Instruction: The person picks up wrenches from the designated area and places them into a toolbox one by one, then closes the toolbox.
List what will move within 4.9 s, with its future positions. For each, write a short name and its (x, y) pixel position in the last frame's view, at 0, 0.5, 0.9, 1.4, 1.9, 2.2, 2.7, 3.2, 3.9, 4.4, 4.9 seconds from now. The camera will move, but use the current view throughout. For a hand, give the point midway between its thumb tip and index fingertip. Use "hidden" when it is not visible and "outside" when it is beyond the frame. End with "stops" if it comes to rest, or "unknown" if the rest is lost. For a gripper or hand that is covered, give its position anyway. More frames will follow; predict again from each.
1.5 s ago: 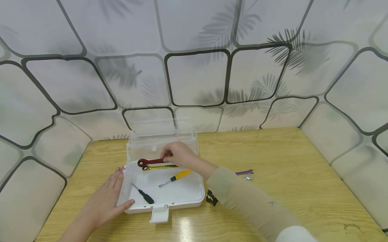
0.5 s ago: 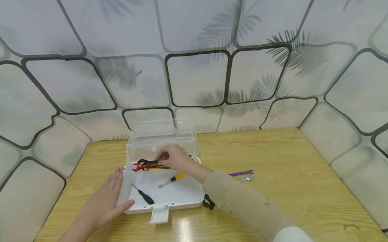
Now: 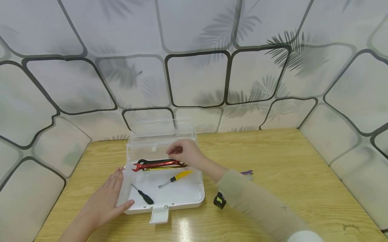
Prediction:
small purple wrench: (246, 173) (246, 173) (246, 173) (246, 173) (246, 173) (246, 173) (246, 173) (236, 174) (236, 174) (236, 175) (229, 164)
right hand: (169, 155) (181, 153) (194, 152) (207, 157) (220, 164) (226, 167) (233, 173) (235, 173) (236, 174) (235, 175) (230, 166)

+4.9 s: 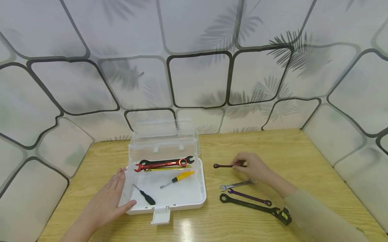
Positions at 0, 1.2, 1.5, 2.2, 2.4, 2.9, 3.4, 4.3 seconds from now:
small purple wrench: (230, 165) (188, 148) (177, 148) (163, 157) (162, 159) (163, 160) (164, 159) (167, 158)
right hand: (232, 167) (191, 150) (180, 149) (166, 157) (165, 159) (165, 159) (168, 157) (174, 155)

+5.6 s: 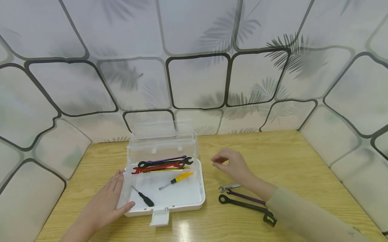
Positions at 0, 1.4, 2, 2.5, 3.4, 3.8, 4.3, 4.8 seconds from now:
silver open-end wrench: (235, 186) (235, 186) (236, 185) (236, 186) (233, 181) (226, 169) (211, 162) (193, 155)
right hand: (212, 163) (236, 182) (235, 185) (238, 187) (234, 182) (228, 170) (214, 162) (196, 156)

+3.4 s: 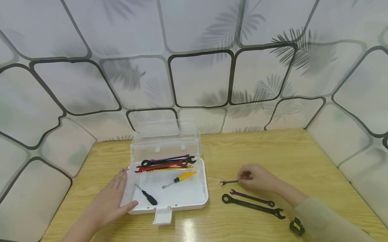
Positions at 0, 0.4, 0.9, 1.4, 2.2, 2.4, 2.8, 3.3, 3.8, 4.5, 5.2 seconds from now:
silver open-end wrench: (236, 181) (230, 168) (214, 161) (196, 155) (170, 152) (168, 152) (167, 154) (166, 157) (166, 156) (170, 153) (170, 153)
right hand: (238, 181) (232, 169) (217, 162) (199, 155) (174, 153) (172, 153) (169, 154) (168, 157) (168, 157) (179, 155) (197, 159)

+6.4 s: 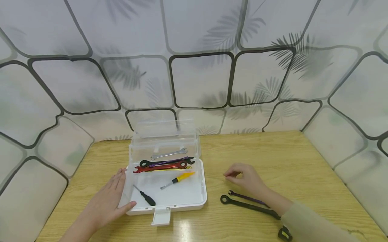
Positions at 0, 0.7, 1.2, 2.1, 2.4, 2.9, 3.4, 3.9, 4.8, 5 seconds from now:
dark purple combination wrench: (250, 198) (250, 198) (250, 198) (248, 197) (249, 197) (248, 196) (248, 195) (246, 192) (228, 175) (221, 173)
right hand: (225, 177) (238, 181) (245, 186) (244, 194) (244, 196) (244, 199) (244, 197) (243, 194) (226, 176) (220, 174)

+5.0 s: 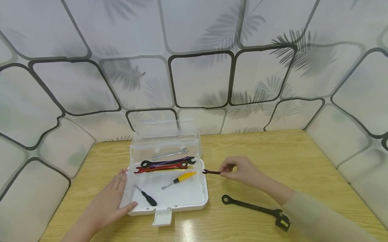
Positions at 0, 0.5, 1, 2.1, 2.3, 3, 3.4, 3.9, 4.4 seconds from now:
dark purple combination wrench: (221, 173) (204, 168) (183, 159) (163, 158) (164, 158) (165, 158) (168, 158) stops
right hand: (221, 174) (204, 168) (183, 160) (162, 158) (162, 158) (163, 157) (164, 156) (177, 156) (186, 159)

